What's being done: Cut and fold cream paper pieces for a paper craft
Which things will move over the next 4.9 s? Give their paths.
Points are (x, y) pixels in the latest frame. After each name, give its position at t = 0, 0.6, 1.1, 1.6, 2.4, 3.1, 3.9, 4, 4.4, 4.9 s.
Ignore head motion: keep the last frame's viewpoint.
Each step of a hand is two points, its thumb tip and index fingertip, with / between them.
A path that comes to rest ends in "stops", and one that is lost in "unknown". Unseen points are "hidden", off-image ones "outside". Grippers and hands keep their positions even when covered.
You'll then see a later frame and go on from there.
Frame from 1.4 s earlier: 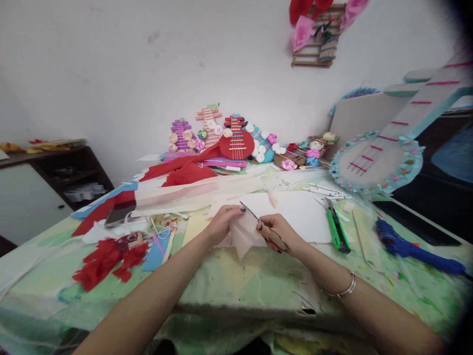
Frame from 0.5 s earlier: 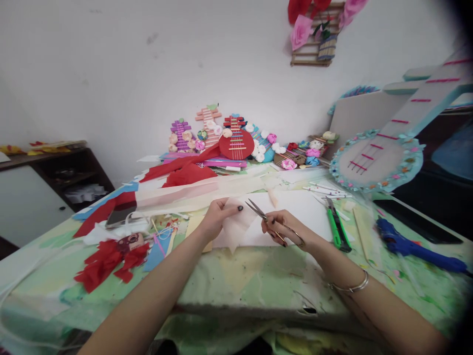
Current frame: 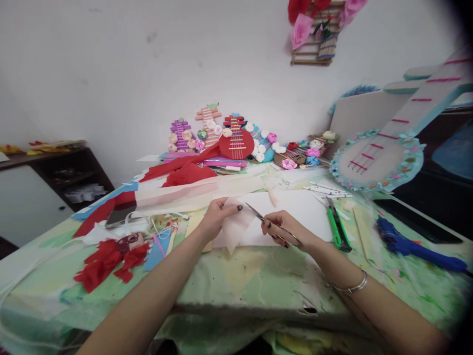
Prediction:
gold-handled scissors: (271, 225) (270, 225) (270, 225) (270, 225) (270, 227) (270, 227) (274, 219) (282, 209) (301, 204) (305, 209)
small cream paper piece: (236, 228) (235, 228) (235, 228) (235, 228) (237, 231) (238, 232) (238, 231) (238, 231) (240, 222) (247, 218)
left hand: (242, 207)/(241, 208) (242, 209)/(240, 209) (242, 209)/(240, 209) (242, 209)/(240, 209) (245, 214)/(246, 212) (245, 213)/(244, 212) (245, 213)/(247, 212) (244, 212)/(245, 211) (241, 205)/(240, 206) (249, 213)/(251, 208)
right hand: (263, 222)/(266, 234) (261, 225)/(268, 234) (261, 228)/(268, 234) (262, 229)/(270, 235) (260, 227)/(269, 235) (258, 230)/(268, 236) (264, 216)/(269, 226) (273, 204)/(276, 217) (300, 210)/(301, 207) (257, 218)/(253, 215)

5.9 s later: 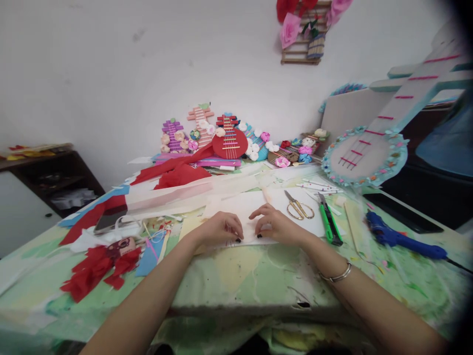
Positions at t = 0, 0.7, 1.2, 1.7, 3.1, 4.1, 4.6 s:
left hand: (238, 239)/(245, 242) (241, 229)/(245, 231) (241, 231)/(244, 230) (240, 230)/(243, 231) (241, 254)/(249, 242) (242, 259)/(247, 239) (240, 260)/(247, 242)
right hand: (260, 233)/(257, 237) (258, 229)/(249, 225) (255, 230)/(250, 230) (254, 231)/(249, 231) (254, 230)/(244, 236) (253, 229)/(249, 228) (258, 232)/(252, 234)

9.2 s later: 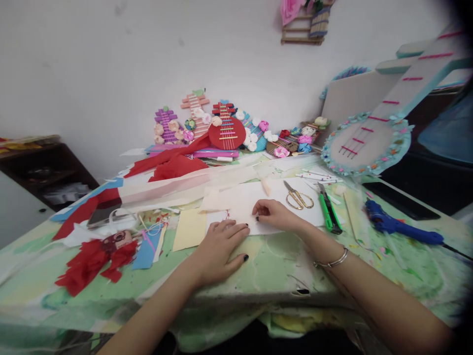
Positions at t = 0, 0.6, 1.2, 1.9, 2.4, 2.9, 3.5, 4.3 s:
left hand: (244, 256)/(253, 232) (246, 260)/(253, 234) (240, 260)/(249, 232) (240, 262)/(249, 232) (227, 247)/(238, 228) (227, 228)/(237, 221) (236, 214)/(241, 211) (239, 219)/(242, 221)
right hand: (261, 218)/(254, 216) (256, 222)/(255, 219) (257, 221)/(252, 223) (254, 243)/(245, 235) (254, 243)/(246, 238) (259, 231)/(264, 236) (251, 223)/(247, 222) (252, 217)/(250, 219)

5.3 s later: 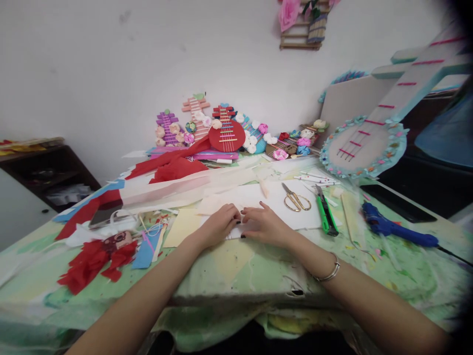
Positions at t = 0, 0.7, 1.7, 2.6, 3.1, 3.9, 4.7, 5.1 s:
gold-handled scissors: (294, 198) (294, 198) (294, 198) (294, 198) (293, 196) (268, 208) (257, 223) (258, 224)
left hand: (237, 220)/(240, 223) (234, 226)/(239, 227) (238, 214)/(235, 201) (242, 215)/(243, 215) (240, 214)/(240, 212) (236, 212)/(239, 211) (237, 219)/(241, 216) (238, 220)/(241, 217)
right hand: (244, 233)/(243, 225) (256, 222)/(250, 224) (255, 215)/(254, 217) (254, 212)/(252, 219) (290, 198)/(294, 196) (263, 210)/(263, 213) (251, 227)/(255, 232) (250, 228)/(256, 233)

